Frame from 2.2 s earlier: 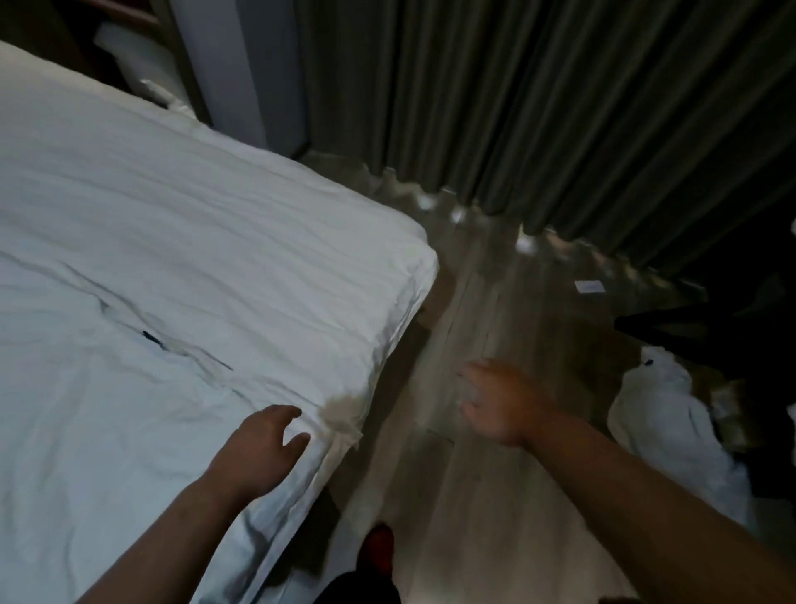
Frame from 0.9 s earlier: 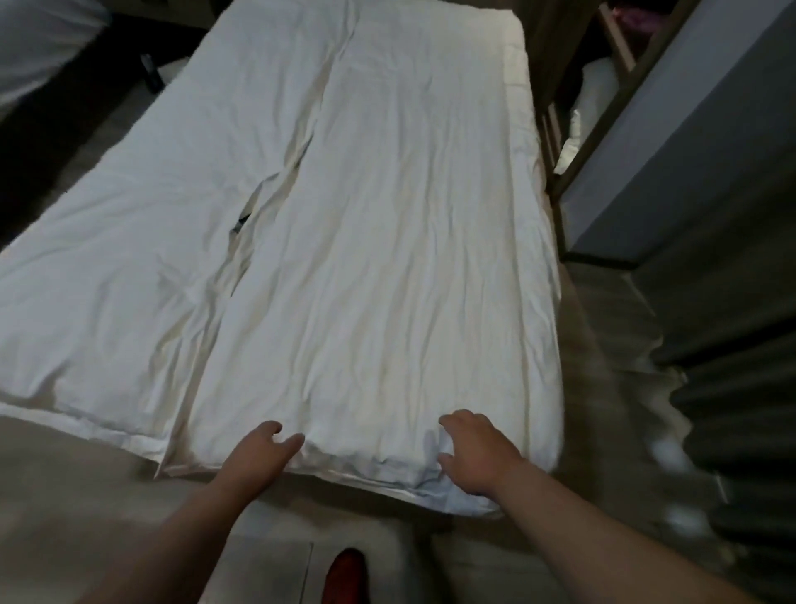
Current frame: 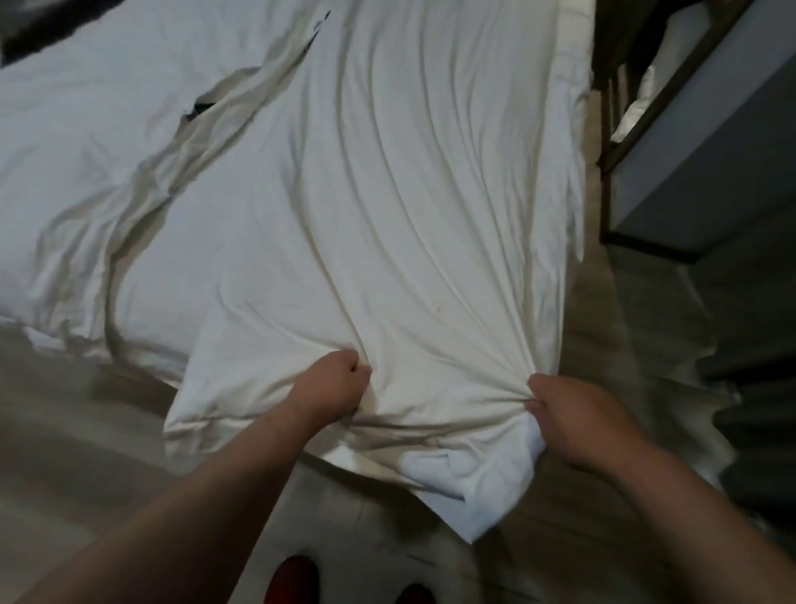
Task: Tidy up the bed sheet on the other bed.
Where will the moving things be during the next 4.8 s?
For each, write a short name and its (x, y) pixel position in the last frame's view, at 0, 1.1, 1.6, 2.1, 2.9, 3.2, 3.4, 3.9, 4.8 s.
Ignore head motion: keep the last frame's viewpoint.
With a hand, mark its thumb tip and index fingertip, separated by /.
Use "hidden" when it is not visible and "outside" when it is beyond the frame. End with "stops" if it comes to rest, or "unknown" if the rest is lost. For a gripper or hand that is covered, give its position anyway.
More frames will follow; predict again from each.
white duvet: (336, 187) (338, 201) (346, 212) (348, 217) (347, 210) (347, 211) (350, 213) (352, 214) (369, 160)
left hand: (364, 361)/(351, 380) (272, 314)/(236, 314) (314, 316)/(304, 300) (291, 299)/(281, 311) (269, 294)/(247, 295) (265, 285)/(235, 283) (302, 289)/(282, 284) (338, 277)/(324, 241) (423, 330)/(377, 278)
right hand: (525, 397)/(533, 401) (455, 357)/(487, 360) (576, 346)/(593, 360) (576, 328)/(564, 343) (524, 309)/(555, 315) (531, 330)/(536, 331) (601, 326)/(609, 335) (504, 334)/(517, 302) (500, 336)/(484, 316)

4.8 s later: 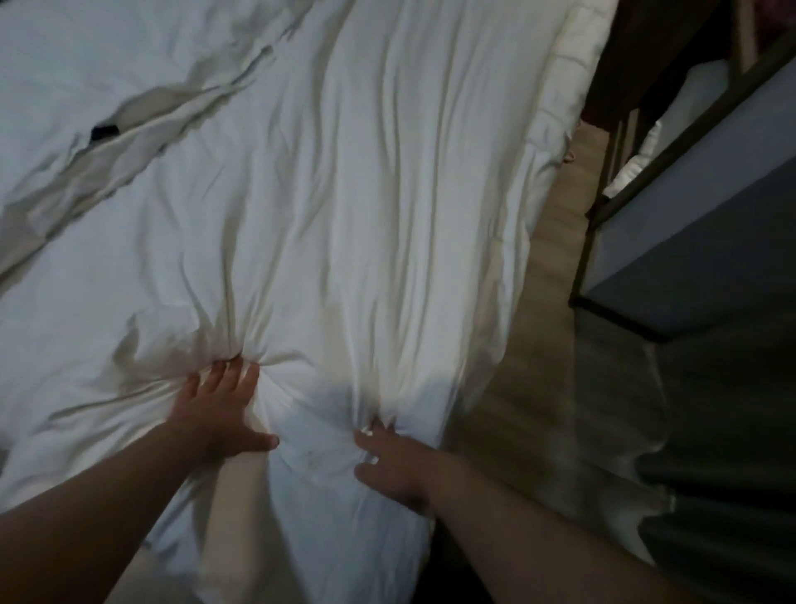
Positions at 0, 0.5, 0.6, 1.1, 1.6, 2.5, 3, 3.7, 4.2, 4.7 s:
white duvet: (261, 224) (311, 131) (337, 108) (380, 39) (375, 74) (381, 75) (376, 103) (373, 85) (352, 91) (349, 68)
left hand: (279, 436)/(251, 359) (377, 296)/(362, 297) (427, 268)/(407, 266) (464, 175)/(443, 184) (440, 180)/(438, 191) (502, 264)/(467, 273) (511, 264)/(485, 281) (499, 228)/(439, 257) (475, 195)/(449, 218) (406, 102)/(372, 104)
right hand: (354, 467)/(357, 426) (501, 287)/(485, 274) (535, 253)/(515, 242) (543, 130)/(525, 123) (473, 116)/(471, 122) (509, 135)/(491, 128) (473, 151)/(450, 138) (486, 144)/(452, 135) (462, 147)/(427, 130) (425, 39)/(415, 31)

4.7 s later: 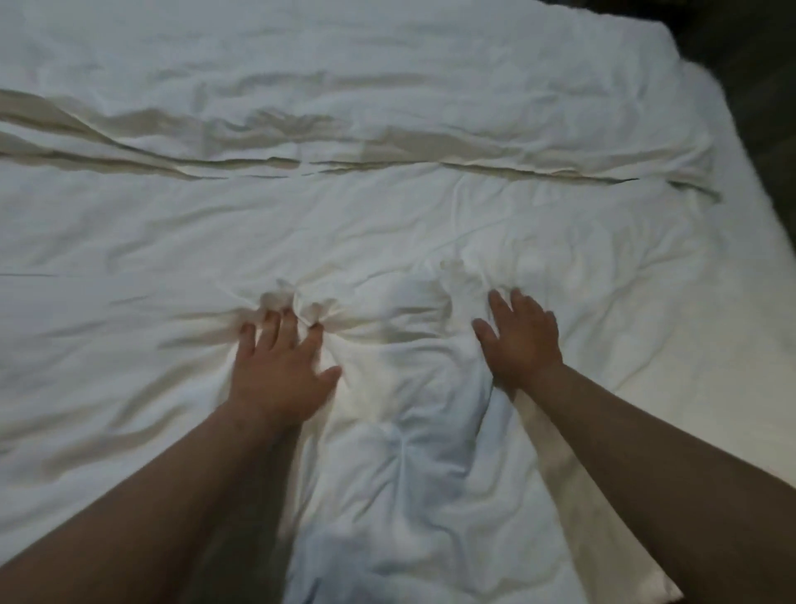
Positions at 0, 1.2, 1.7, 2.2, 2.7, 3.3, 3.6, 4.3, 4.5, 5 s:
white duvet: (336, 262) (632, 270) (676, 288) (670, 294) (596, 263) (352, 258) (273, 263) (224, 280) (233, 267) (269, 210)
left hand: (335, 368)/(315, 322) (604, 285)/(571, 284) (680, 340)/(655, 321) (651, 285)/(624, 279) (591, 361)/(548, 318) (330, 326)/(274, 287) (284, 367)/(265, 327) (40, 269)/(4, 283) (86, 280)/(65, 271) (212, 176)/(184, 112)
right hand: (477, 321)/(493, 294) (734, 392)/(741, 409) outside outside (620, 354)/(616, 319) (447, 325)/(460, 288) (433, 335)/(461, 310) (319, 277)/(352, 282) (330, 279)/(356, 267) (367, 180)/(374, 130)

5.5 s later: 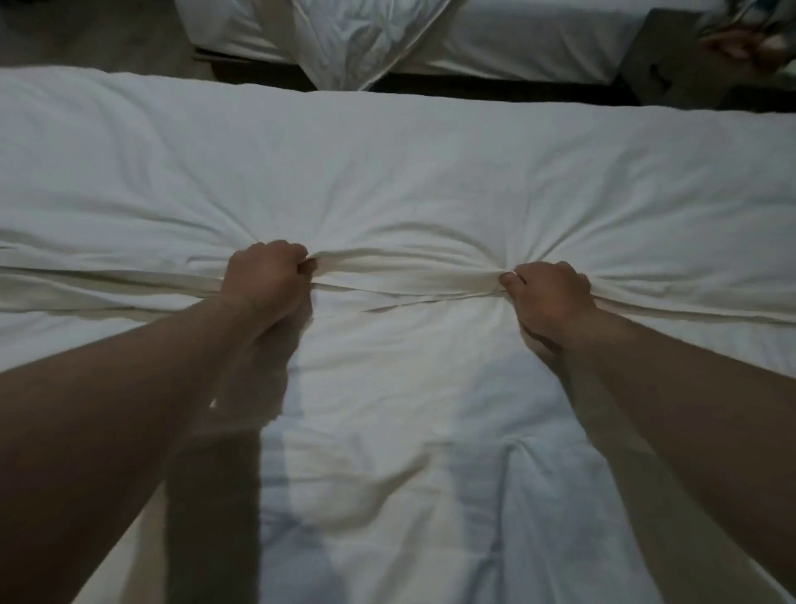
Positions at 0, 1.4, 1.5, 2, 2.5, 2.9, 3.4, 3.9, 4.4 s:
white duvet: (398, 330) (678, 400) (652, 388) outside (769, 365) outside (772, 408) (612, 417) (298, 417)
left hand: (309, 258)/(297, 271) (486, 428)/(429, 420) (442, 420)/(405, 406) outside (771, 349)/(715, 331) outside/(793, 373) outside/(755, 415) (470, 424)/(435, 415) (40, 464)/(32, 486)
right hand: (508, 269)/(514, 288) outside outside outside outside outside outside (652, 423)/(633, 373) (292, 430)/(313, 386)

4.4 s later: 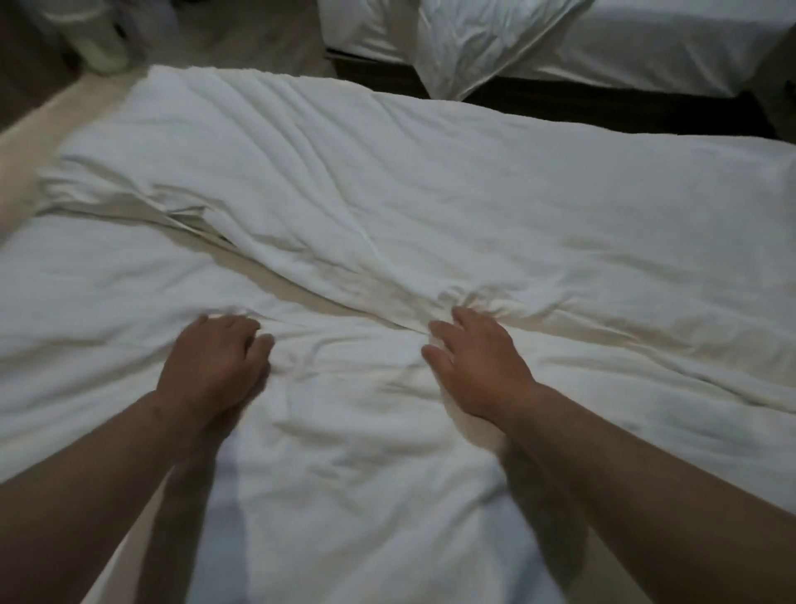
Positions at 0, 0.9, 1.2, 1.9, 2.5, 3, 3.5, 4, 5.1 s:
white duvet: (423, 342) (302, 317) (266, 309) (122, 282) (228, 272) (167, 275) (158, 283) (147, 286) (216, 214)
left hand: (263, 337)/(251, 352) (250, 352)/(226, 317) (237, 346)/(229, 315) outside (90, 207)/(103, 207) (1, 257)/(8, 261) (10, 232)/(13, 219) (7, 253)/(9, 260) (159, 153)/(157, 136)
right hand: (425, 346)/(432, 325) (330, 349)/(350, 314) (332, 347)/(357, 322) (103, 288)/(117, 301) (194, 229)/(206, 236) (151, 259)/(164, 268) (139, 252)/(157, 260) (92, 248)/(136, 269) (181, 217)/(208, 193)

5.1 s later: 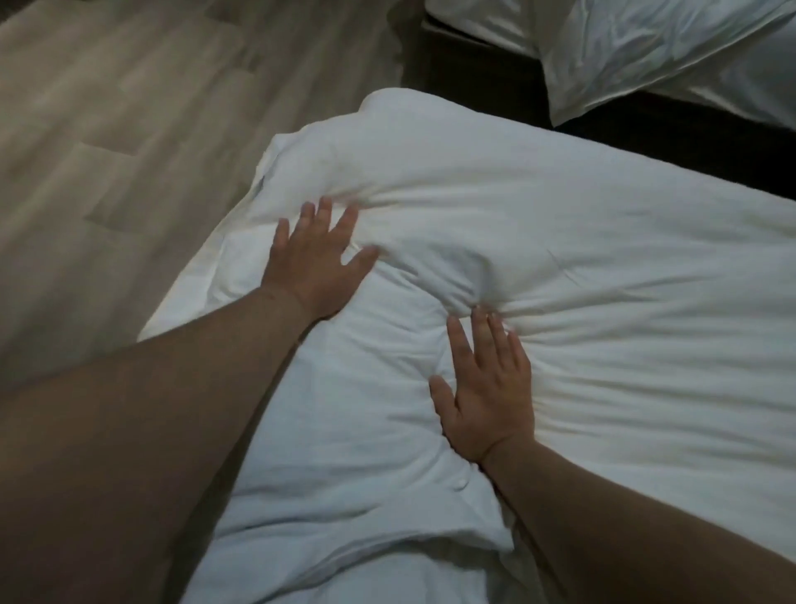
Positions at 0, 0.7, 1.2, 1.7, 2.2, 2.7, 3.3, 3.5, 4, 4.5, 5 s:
white duvet: (498, 374) (498, 341) (517, 364) (533, 432) (651, 495) outside outside outside outside outside outside
left hand: (371, 244)/(348, 203) (335, 167)/(299, 151) (409, 199)/(377, 159) (421, 426)/(372, 349) (472, 425)/(432, 339) outside/(737, 427) outside outside outside outside outside
right hand: (435, 372)/(457, 320) (435, 374)/(456, 322) (435, 369)/(455, 317) (448, 369)/(459, 325) outside outside outside outside outside outside unknown

